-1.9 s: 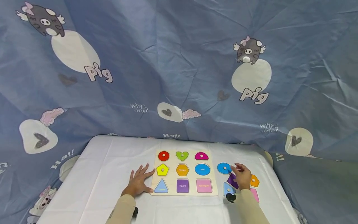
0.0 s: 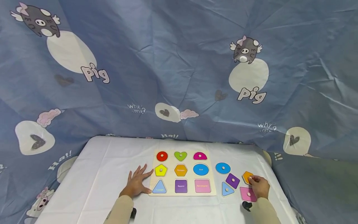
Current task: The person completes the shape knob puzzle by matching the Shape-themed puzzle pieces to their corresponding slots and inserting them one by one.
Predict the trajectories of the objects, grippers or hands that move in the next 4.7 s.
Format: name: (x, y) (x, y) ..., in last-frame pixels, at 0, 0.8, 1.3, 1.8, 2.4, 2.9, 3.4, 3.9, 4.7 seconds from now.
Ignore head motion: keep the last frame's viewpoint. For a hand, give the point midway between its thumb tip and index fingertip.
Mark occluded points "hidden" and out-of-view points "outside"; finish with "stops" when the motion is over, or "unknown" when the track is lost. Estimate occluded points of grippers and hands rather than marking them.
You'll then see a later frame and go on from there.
orange hexagon puzzle piece: (248, 178) (232, 173) (222, 170) (211, 169) (195, 168) (186, 168) (182, 168) stops
right hand: (247, 178) (230, 173) (219, 170) (207, 168) (192, 168) (183, 168) (179, 169) (177, 169) (176, 170)

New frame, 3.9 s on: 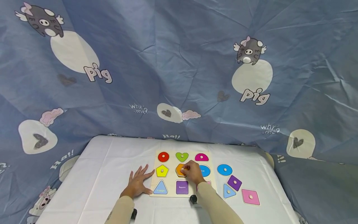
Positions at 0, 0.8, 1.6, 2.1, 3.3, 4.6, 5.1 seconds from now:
right hand: (178, 170) (178, 171) (180, 169) (191, 165) (219, 166) (222, 170) (221, 169)

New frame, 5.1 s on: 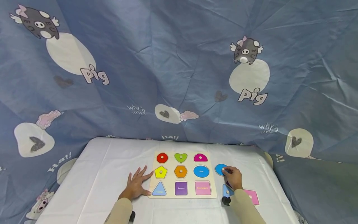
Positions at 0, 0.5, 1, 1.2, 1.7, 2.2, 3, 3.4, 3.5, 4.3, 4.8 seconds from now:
blue oval puzzle piece: (222, 170) (220, 170) (216, 169) (213, 169) (207, 169) (203, 170) stops
right hand: (220, 170) (218, 170) (213, 169) (211, 169) (204, 169) (201, 170) (198, 170) (197, 171) (197, 171) (205, 173) (215, 178)

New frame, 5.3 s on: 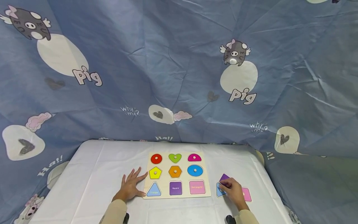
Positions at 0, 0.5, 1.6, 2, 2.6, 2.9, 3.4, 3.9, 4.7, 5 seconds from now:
light blue triangle puzzle piece: (221, 190) (221, 190) (212, 186) (202, 185) (186, 182) (179, 182) (168, 184) (160, 187) (154, 189) (154, 190)
right hand: (216, 184) (217, 190) (207, 186) (199, 184) (182, 182) (175, 182) (165, 184) (157, 187) (150, 189) (149, 190)

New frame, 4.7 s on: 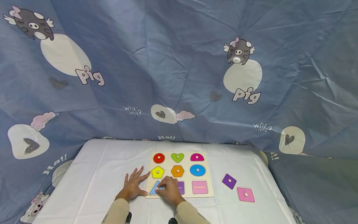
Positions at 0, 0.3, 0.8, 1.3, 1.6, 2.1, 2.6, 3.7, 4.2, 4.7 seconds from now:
right hand: (152, 189) (151, 189) (151, 189) (159, 188) (169, 183) (188, 175) (209, 173) (225, 180) (225, 181) (220, 179)

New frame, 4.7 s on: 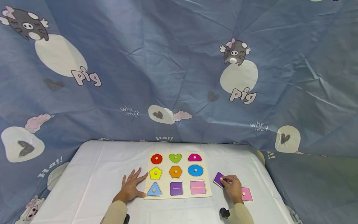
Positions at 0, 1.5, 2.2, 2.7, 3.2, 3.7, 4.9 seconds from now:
purple square puzzle piece: (220, 180) (188, 184) (179, 187) (178, 188) stops
right hand: (218, 179) (184, 183) (175, 187) (173, 187) (171, 187) (172, 187) (218, 182)

